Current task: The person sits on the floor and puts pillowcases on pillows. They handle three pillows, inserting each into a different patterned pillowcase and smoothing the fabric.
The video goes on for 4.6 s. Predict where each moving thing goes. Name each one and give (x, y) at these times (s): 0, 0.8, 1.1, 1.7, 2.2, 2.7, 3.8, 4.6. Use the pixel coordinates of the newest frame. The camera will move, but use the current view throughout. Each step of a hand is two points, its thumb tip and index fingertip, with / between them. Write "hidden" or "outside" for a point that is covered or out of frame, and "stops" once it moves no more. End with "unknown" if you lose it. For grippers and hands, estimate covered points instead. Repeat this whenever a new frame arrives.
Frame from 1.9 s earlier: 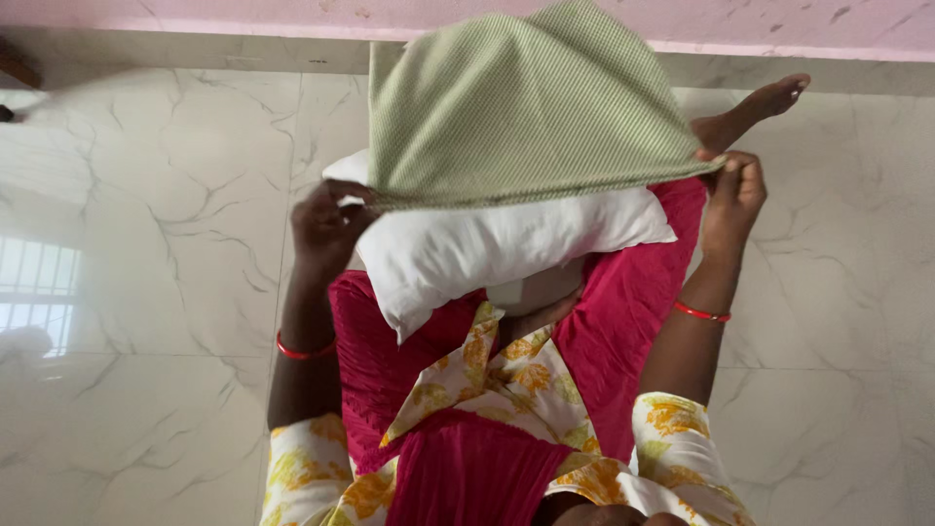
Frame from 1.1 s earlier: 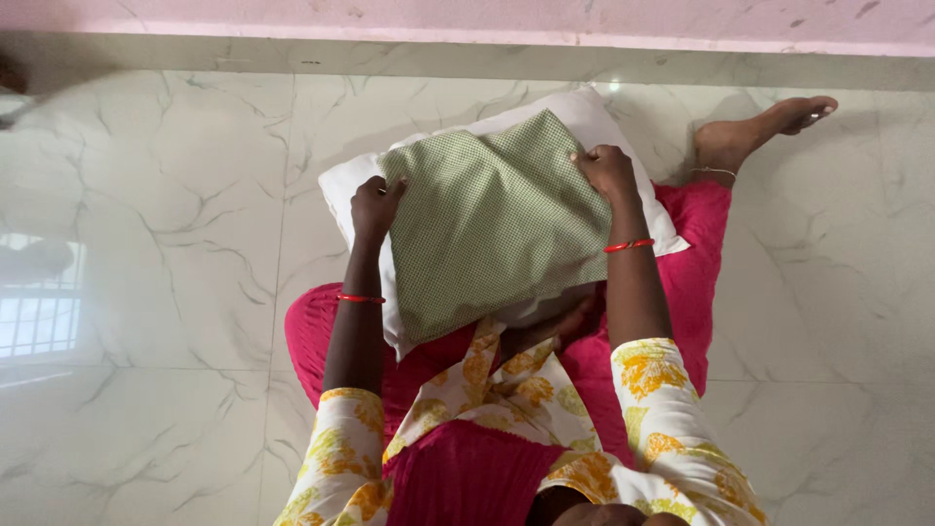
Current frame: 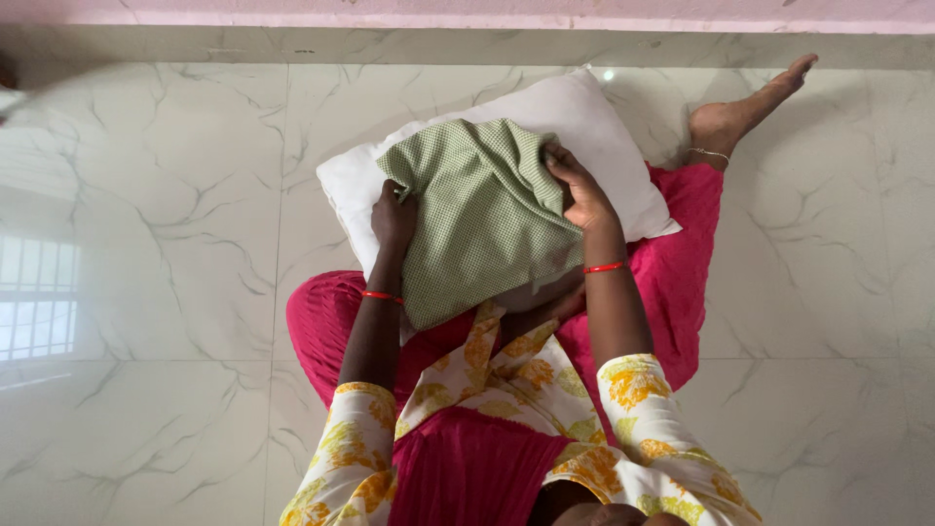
green checked pillowcase: (479, 216) (490, 210) (491, 195) (507, 67) (493, 173) (481, 153) (495, 177) (486, 186)
white pillow: (497, 197) (497, 197) (497, 197) (497, 197) (489, 187) (484, 167) (490, 192) (490, 192)
left hand: (412, 197)/(399, 190) (390, 137)/(389, 164) (350, 119)/(367, 137) (331, 14)/(337, 13) (450, 273)/(444, 273) (390, 231)/(396, 208) (482, 198)/(477, 164) (417, 196)/(380, 171)
right hand: (551, 159)/(545, 147) (582, 100)/(589, 119) (608, 90)/(610, 88) unknown

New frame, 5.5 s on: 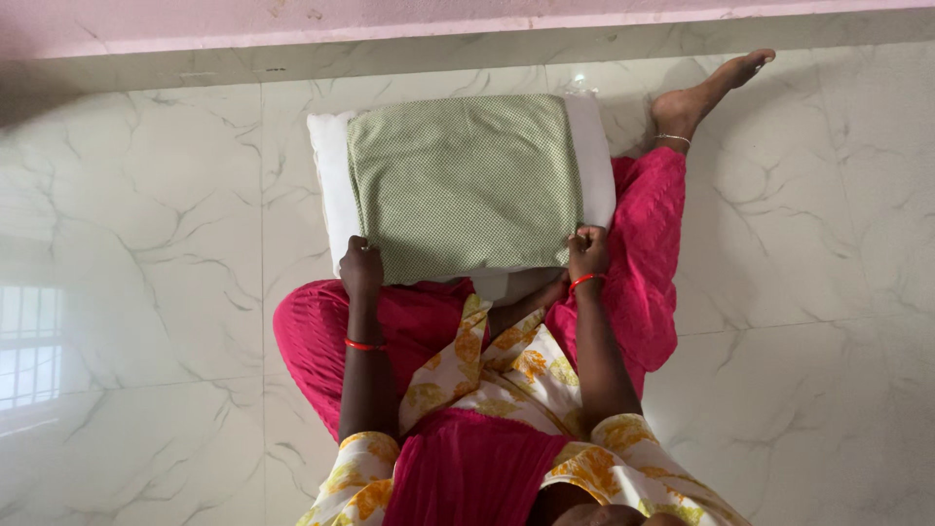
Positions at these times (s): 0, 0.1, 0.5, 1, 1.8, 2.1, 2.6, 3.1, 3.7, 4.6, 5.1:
green checked pillowcase: (463, 186) (460, 186) (466, 194) (453, 203) (468, 191) (466, 183) (462, 189) (460, 185) (487, 197) (461, 227) (468, 214)
white pillow: (463, 188) (463, 188) (463, 188) (463, 188) (466, 195) (461, 190) (461, 190) (461, 190) (481, 202) (462, 199) (462, 199)
left hand: (372, 246)/(362, 242) (363, 244)/(358, 234) (464, 179)/(447, 145) (375, 184)/(336, 165) (333, 198)/(324, 192) (459, 222)/(435, 190) (399, 218)/(372, 197) (379, 208)/(345, 195) (382, 209)/(358, 210) (411, 150)/(387, 134) (366, 166)/(334, 157)
right hand: (572, 231)/(584, 228) (567, 224)/(578, 212) (457, 173)/(466, 143) (502, 158)/(531, 129) (588, 192)/(617, 181) (531, 204)/(557, 177) (513, 227)/(536, 194) (556, 203)/(589, 182) (612, 198)/(614, 210) (502, 150)/(517, 129) (572, 170)/(598, 153)

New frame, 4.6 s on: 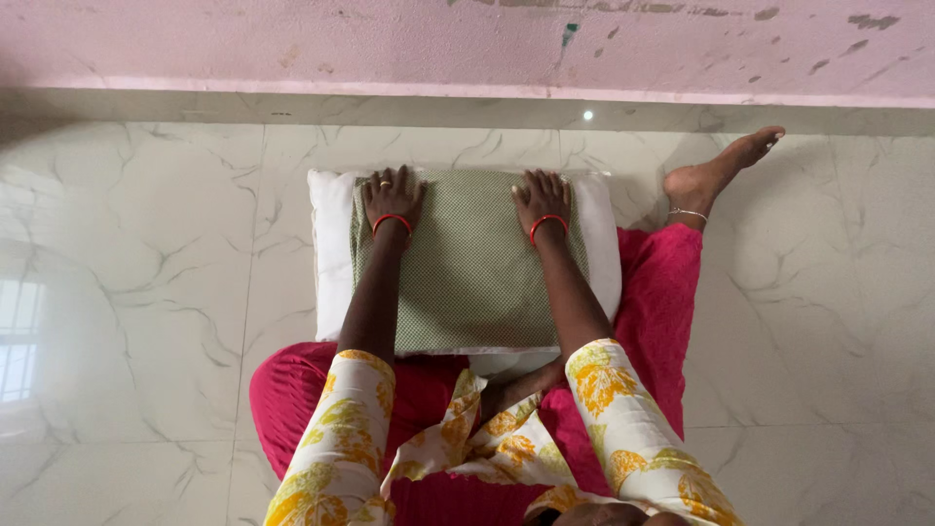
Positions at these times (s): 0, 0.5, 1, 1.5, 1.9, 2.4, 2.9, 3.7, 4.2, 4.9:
green checked pillowcase: (467, 260) (476, 248) (474, 229) (476, 234) (474, 231) (475, 227) (470, 209) (237, 258) (72, 493) (88, 498)
white pillow: (467, 262) (467, 262) (467, 262) (467, 262) (467, 262) (467, 262) (473, 219) (237, 264) (104, 490) (181, 482)
blue and white patterned pillowcase: hidden hidden hidden hidden outside outside outside (845, 416) (827, 420) (810, 400)
left hand: (423, 182)/(401, 165) (378, 195)/(347, 183) (368, 230)/(337, 222) (482, 239)/(471, 206) (482, 235)/(473, 201) (462, 245)/(445, 212) (391, 240)/(335, 252) (158, 350)/(152, 314) (169, 467)/(183, 450) (281, 283)/(292, 284)
right hand: (513, 187)/(529, 167) (582, 211)/(608, 196) (618, 223)/(627, 213) (509, 233)/(526, 202) (513, 229)/(533, 199) (521, 234)/(545, 204) (609, 261)/(645, 240) (801, 436)/(859, 498) (806, 434)/(849, 481) (760, 329)/(743, 314)

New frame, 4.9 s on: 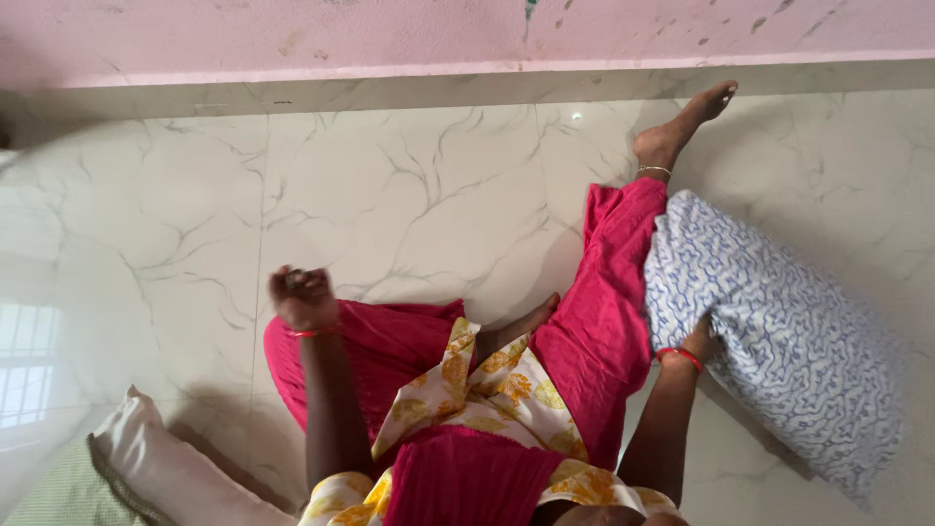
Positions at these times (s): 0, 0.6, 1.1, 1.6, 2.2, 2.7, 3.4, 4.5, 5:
blue and white patterned pillowcase: (774, 333) (588, 229) (525, 216) (526, 218) (497, 210) (462, 147) (452, 164) (509, 201) (516, 202)
white inner pillow: hidden hidden hidden hidden hidden hidden (495, 218) (513, 265) (517, 270)
left hand: (271, 276)/(283, 276) (441, 275)/(424, 264) (404, 271)/(423, 272) (414, 271)/(403, 269) (320, 276)/(331, 265) (381, 250)/(331, 228) (439, 267)/(411, 240) (513, 351)/(520, 337) (505, 356)/(498, 361)
right hand: (739, 296)/(723, 284) (473, 351)/(486, 340) (467, 314)/(475, 314) (638, 209)/(665, 210) (584, 179)/(613, 163) (506, 176)/(562, 132) (475, 310)/(475, 301) (564, 283)/(576, 265) (597, 293)/(604, 298)

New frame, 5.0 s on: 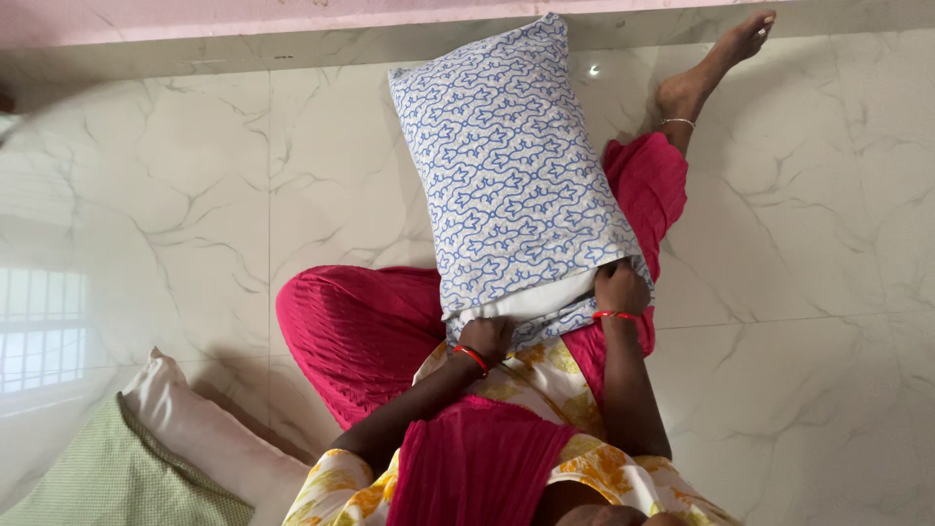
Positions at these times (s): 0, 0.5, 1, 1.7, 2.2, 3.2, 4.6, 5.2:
blue and white patterned pillowcase: (511, 175) (488, 168) (496, 169) (489, 161) (488, 151) (481, 124) (473, 138) (468, 153)
white inner pillow: (523, 241) (499, 234) (493, 235) (492, 253) (491, 252) (459, 242) (467, 234) (484, 255)
left hand: (512, 329)/(505, 334) (484, 317)/(495, 313) (403, 289)/(415, 281) (486, 321)/(481, 288) (495, 316)/(479, 274) (405, 300)/(412, 257) (488, 286)/(485, 275) (453, 293)/(447, 272)
right hand: (607, 263)/(615, 267) (594, 250)/(589, 253) (588, 265)/(580, 264) (536, 283)/(536, 273) (497, 297)/(479, 277) (518, 223)/(502, 207) (569, 196)/(573, 195) (560, 200)/(572, 186)

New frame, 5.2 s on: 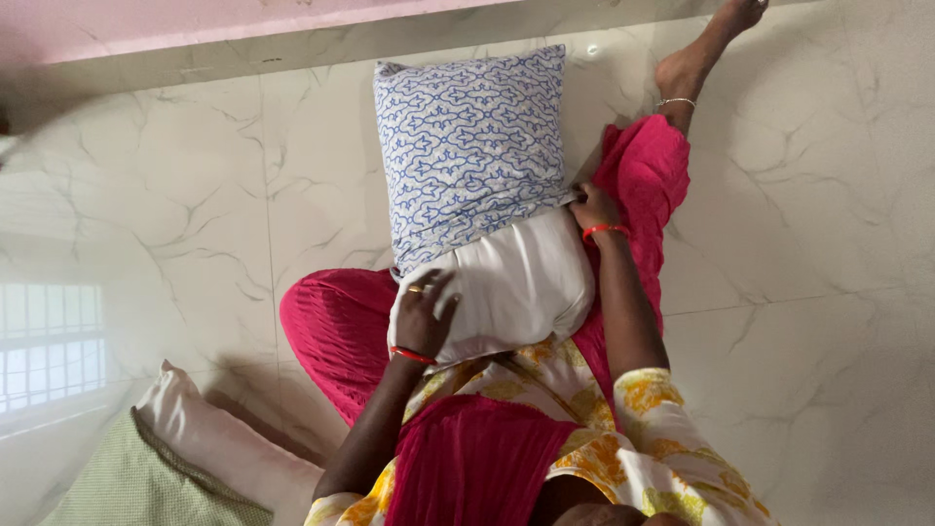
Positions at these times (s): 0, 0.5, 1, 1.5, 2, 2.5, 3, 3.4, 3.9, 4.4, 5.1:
blue and white patterned pillowcase: (473, 149) (474, 148) (508, 153) (517, 159) (520, 115) (510, 115) (450, 136) (458, 128) (427, 134) (441, 116) (416, 113)
white inner pillow: (489, 256) (476, 252) (505, 279) (509, 295) (513, 251) (494, 247) (453, 245) (486, 245) (483, 268) (484, 262) (468, 245)
left hand: (458, 297)/(452, 276) (425, 276)/(404, 286) (531, 334)/(517, 303) (554, 341)/(541, 325) (556, 350)/(552, 338) (474, 294)/(472, 298) (425, 274)/(415, 254) (461, 288)/(434, 256) (484, 249)/(417, 192) (464, 179)/(400, 110) (419, 146)/(349, 95)
right hand: (568, 197)/(580, 182) (539, 270)/(559, 247) (569, 269)/(573, 251) (519, 278)/(522, 263) (519, 165)/(518, 165) (538, 209)/(556, 192) (527, 261)/(558, 250) (552, 232)/(555, 219) (462, 308)/(477, 270) (456, 313)/(474, 268) (444, 338)/(445, 296)

